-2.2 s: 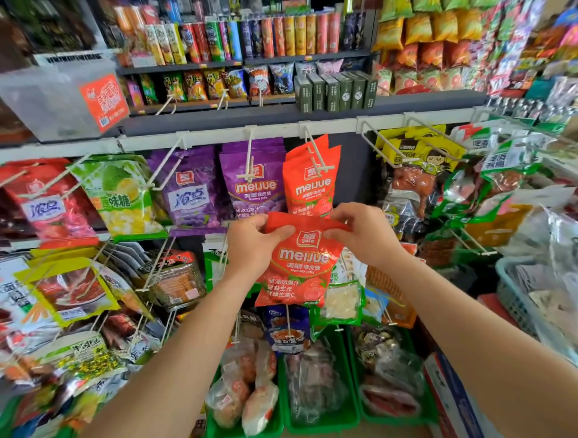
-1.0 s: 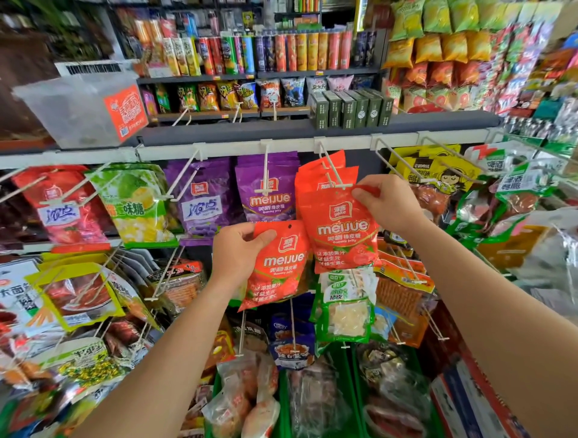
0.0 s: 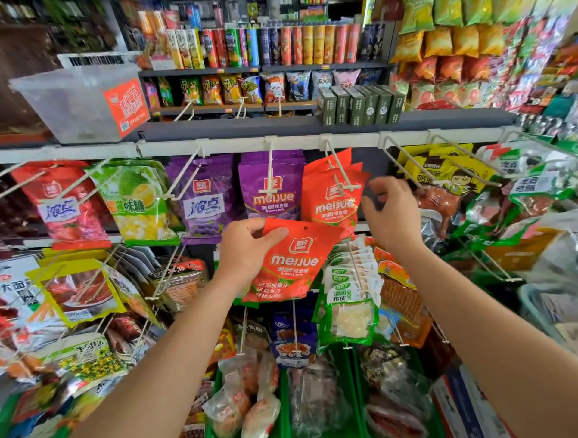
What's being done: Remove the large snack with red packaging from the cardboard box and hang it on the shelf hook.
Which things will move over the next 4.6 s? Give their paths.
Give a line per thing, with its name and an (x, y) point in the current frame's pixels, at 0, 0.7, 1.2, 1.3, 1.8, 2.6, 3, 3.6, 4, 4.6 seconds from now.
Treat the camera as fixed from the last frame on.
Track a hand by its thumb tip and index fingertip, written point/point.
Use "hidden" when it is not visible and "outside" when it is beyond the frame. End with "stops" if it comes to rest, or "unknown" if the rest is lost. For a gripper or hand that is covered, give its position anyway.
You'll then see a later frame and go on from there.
red Meijue candy bag: (293, 261) (342, 226) (340, 220) (336, 215) (334, 198) stops
left hand: (285, 227)/(284, 229) (293, 240)/(290, 234) (288, 240)/(282, 226) (287, 236)/(281, 223) (284, 240)/(278, 223) (211, 332)/(190, 293) (170, 318)/(153, 284) (245, 251)/(235, 226) (244, 252)/(235, 226) (199, 266)/(190, 240)
right hand: (365, 196)/(368, 186) (364, 192)/(359, 191) (357, 185)/(355, 180) (355, 180)/(352, 176) (361, 195)/(371, 174) (301, 277)/(298, 244) (270, 273)/(274, 239) (322, 234)/(317, 197) (296, 249)/(292, 213) (258, 249)/(252, 218)

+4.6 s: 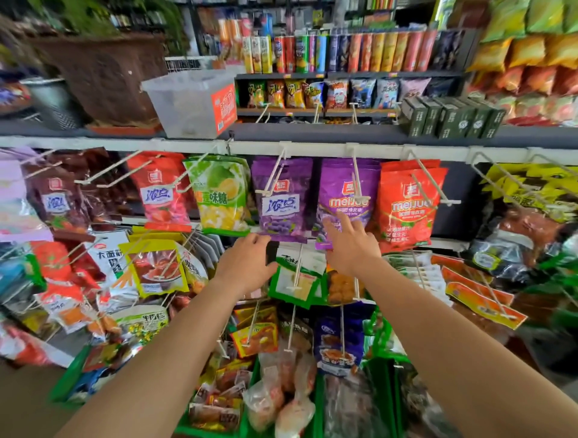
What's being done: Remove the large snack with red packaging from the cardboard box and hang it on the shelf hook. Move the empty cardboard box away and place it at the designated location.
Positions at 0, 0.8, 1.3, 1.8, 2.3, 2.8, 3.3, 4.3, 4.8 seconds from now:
left hand: (277, 260)/(269, 235) (169, 291)/(154, 263) outside outside outside outside outside outside outside
right hand: (330, 252)/(327, 221) (231, 268)/(229, 237) (84, 325)/(81, 281) outside outside/(64, 427) outside outside/(156, 427) outside outside

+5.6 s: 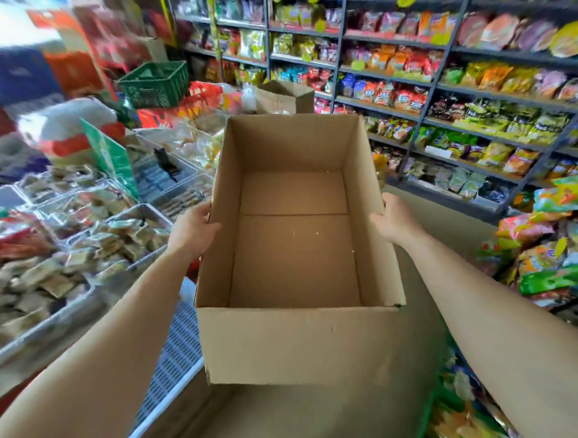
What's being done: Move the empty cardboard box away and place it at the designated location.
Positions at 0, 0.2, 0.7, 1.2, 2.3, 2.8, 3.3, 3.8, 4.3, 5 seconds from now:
empty open cardboard box: (296, 237) (235, 231) (89, 247) outside hidden hidden outside outside outside outside
left hand: (216, 228)/(224, 203) (147, 232)/(153, 205) outside outside unknown
right hand: (371, 216)/(377, 210) (307, 201)/(315, 190) (167, 190)/(172, 178) (40, 226)/(34, 214) unknown

